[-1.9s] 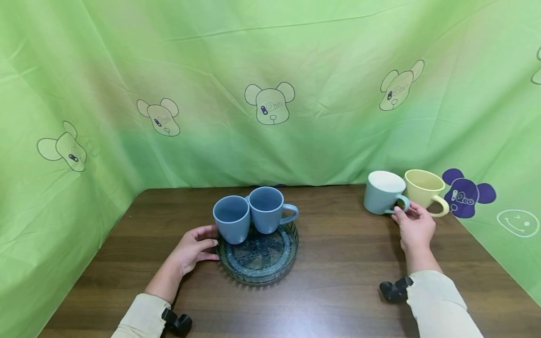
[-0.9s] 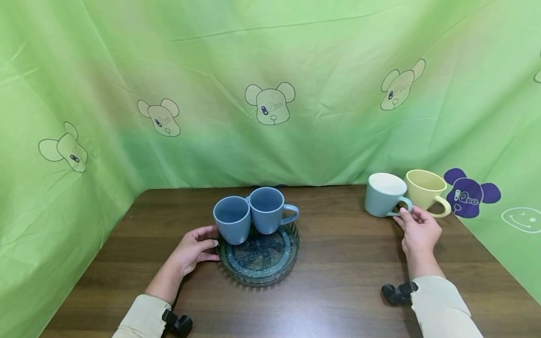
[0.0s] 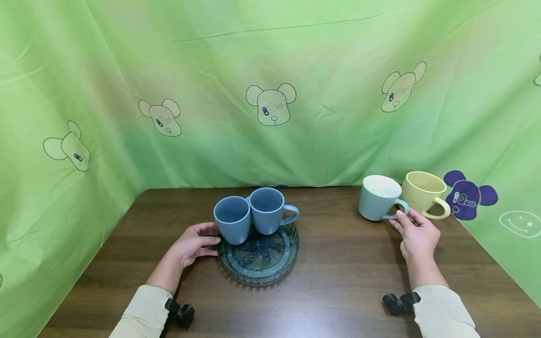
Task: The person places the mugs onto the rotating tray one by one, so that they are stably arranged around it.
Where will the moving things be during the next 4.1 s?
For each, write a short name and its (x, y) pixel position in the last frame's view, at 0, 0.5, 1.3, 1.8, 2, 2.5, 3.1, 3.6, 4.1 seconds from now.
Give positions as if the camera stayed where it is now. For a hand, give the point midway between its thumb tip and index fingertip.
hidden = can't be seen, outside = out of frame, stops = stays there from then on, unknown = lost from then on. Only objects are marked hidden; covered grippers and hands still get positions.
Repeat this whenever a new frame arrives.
teal mug with white interior: (379, 198) (374, 198) (368, 202) (365, 203) (363, 204) (357, 207) (345, 210) (334, 212) (325, 214)
left hand: (235, 232) (234, 233) (233, 236) (232, 238) (232, 240) (232, 241) (231, 244) stops
right hand: (412, 207) (409, 209) (406, 211) (404, 213) (403, 214) (398, 216) (385, 220) (375, 221) (366, 223)

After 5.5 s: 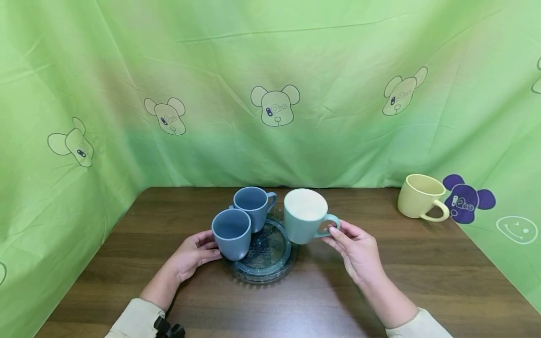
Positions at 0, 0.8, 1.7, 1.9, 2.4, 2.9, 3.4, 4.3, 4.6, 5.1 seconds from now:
teal mug with white interior: (305, 216) (290, 213) (281, 214) (280, 215) (278, 213) (277, 213) stops
left hand: (234, 242) (234, 245) (234, 246) (234, 246) (234, 247) (233, 240) (235, 229) (235, 232) (235, 234) (236, 237)
right hand: (344, 225) (328, 224) (316, 222) (313, 223) (315, 220) (313, 219) (322, 220) (339, 220) (348, 219) (360, 221)

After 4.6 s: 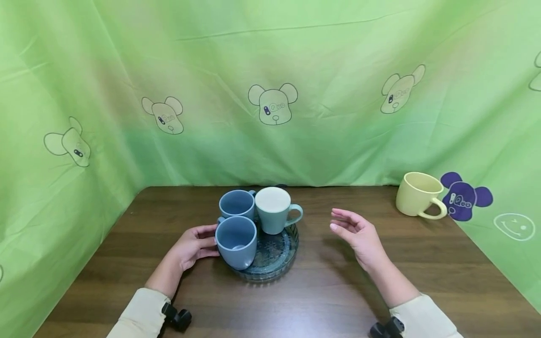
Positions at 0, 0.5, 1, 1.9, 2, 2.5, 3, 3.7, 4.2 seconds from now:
right hand: (346, 218) (358, 219) (373, 219) (400, 213) (404, 212) (419, 209) (437, 208) (454, 210) (453, 209)

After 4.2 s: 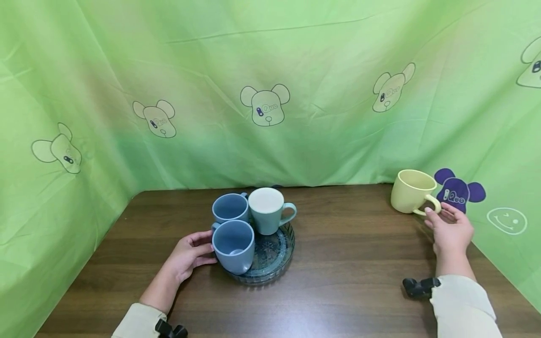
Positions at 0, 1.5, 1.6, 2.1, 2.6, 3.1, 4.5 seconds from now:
yellow mug: (413, 192) (409, 194) (408, 193) (401, 192) (397, 193) (396, 193) (376, 195)
right hand: (447, 205) (445, 205) (444, 205) (439, 203) (436, 204) (436, 203) (418, 205)

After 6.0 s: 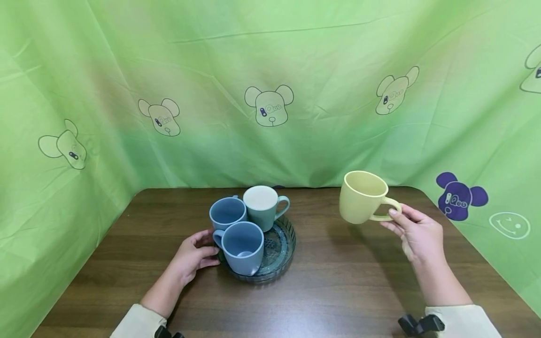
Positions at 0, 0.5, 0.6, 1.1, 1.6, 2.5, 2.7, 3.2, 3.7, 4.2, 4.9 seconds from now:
yellow mug: (363, 197) (351, 197) (348, 198) (337, 201) (325, 205) (315, 210) (312, 211) (308, 211) (306, 209) (298, 210) (289, 209)
right hand: (406, 208) (394, 207) (392, 207) (379, 209) (368, 212) (357, 217) (356, 217) (350, 217) (347, 218) (340, 217) (330, 217)

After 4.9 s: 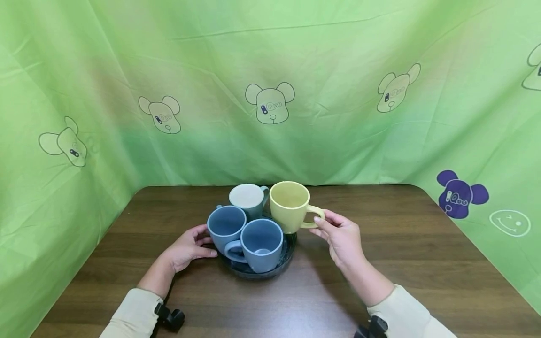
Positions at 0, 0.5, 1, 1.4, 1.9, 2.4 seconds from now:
yellow mug: (289, 207) (284, 204) (281, 203) (276, 203) stops
right hand: (331, 215) (324, 215) (316, 216) (308, 222) (307, 230) (308, 229)

